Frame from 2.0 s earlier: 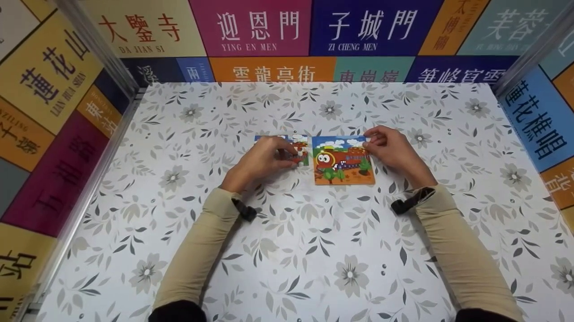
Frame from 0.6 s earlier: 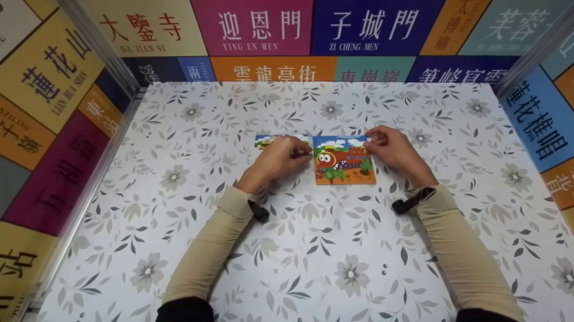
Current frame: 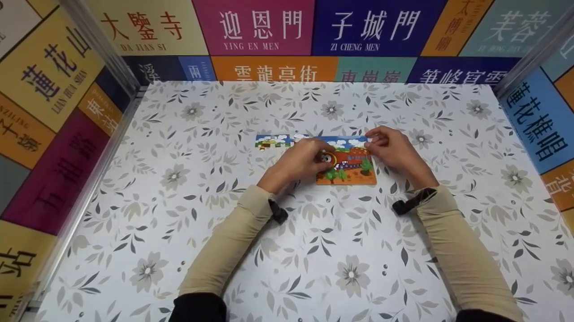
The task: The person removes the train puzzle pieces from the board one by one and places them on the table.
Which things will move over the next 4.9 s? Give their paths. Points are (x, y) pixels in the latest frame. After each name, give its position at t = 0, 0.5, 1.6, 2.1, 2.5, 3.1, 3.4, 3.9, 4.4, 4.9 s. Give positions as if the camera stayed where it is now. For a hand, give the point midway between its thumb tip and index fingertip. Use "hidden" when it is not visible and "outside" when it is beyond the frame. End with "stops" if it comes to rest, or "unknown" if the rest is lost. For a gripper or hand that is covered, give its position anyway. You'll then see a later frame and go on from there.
red train-body puzzle piece: (343, 161) (343, 161) (343, 160) (342, 159) (338, 152) (328, 143) (317, 141) (303, 141) (291, 142) (285, 147)
left hand: (340, 156) (347, 157) (347, 150) (346, 150) (344, 146) (331, 140) (322, 139) (308, 139) (295, 139) (288, 143)

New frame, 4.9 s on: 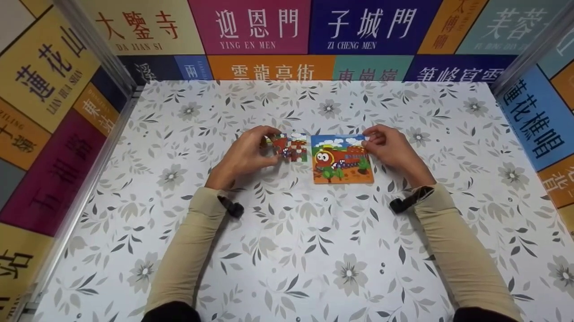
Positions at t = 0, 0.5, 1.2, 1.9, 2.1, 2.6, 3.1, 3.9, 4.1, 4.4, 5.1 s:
left hand: (285, 142) (280, 152) (281, 155) (292, 154) (303, 155) (325, 154) (333, 156) stops

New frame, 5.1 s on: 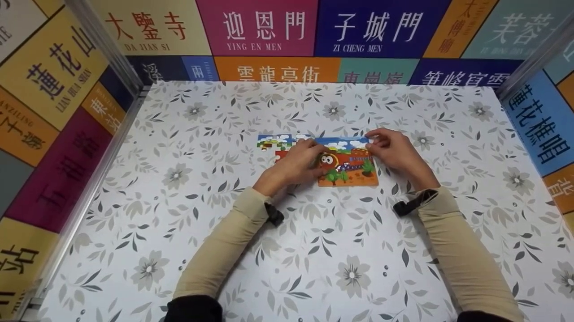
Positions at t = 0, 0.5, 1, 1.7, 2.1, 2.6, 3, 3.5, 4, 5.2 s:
train-face puzzle piece with eyes: (327, 160) (327, 158) (328, 157) (322, 150) (309, 143) (294, 142) (283, 142) (275, 147) (268, 155) (264, 158)
left hand: (335, 158) (334, 154) (335, 157) (327, 146) (314, 141) (298, 139) (287, 140) (280, 145) (272, 152) (266, 156)

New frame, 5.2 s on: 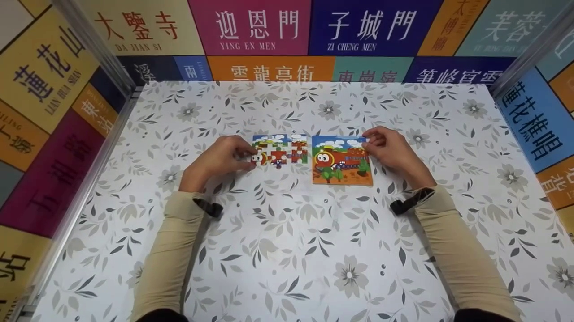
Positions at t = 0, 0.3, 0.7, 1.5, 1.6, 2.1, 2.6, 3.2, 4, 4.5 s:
left hand: (261, 156) (260, 156) (265, 152) (323, 162) (330, 164) (354, 168) (369, 178) (369, 170) stops

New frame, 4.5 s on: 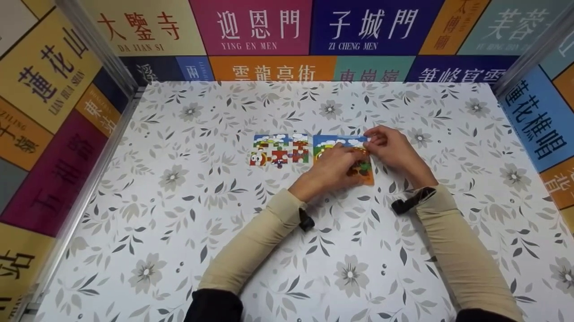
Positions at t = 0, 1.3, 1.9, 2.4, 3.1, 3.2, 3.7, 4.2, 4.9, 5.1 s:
orange corner puzzle piece with tree: (361, 170) (326, 166) (299, 171) (296, 174) (298, 174) (299, 174) hidden hidden hidden hidden
left hand: (371, 166) (337, 159) (309, 166) (305, 170) (308, 171) (308, 171) (325, 168) (348, 167) stops

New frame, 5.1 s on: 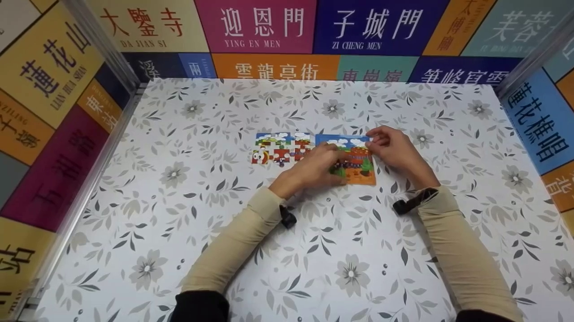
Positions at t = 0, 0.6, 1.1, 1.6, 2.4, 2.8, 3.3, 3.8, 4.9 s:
orange edge puzzle piece with greenery: (345, 174) (345, 172) (344, 171) (343, 171) (339, 166) (331, 159) (323, 155) (305, 156) (284, 172)
left hand: (355, 167) (355, 168) (356, 169) (357, 167) (349, 161) (338, 155) (330, 151) (309, 150) (289, 169)

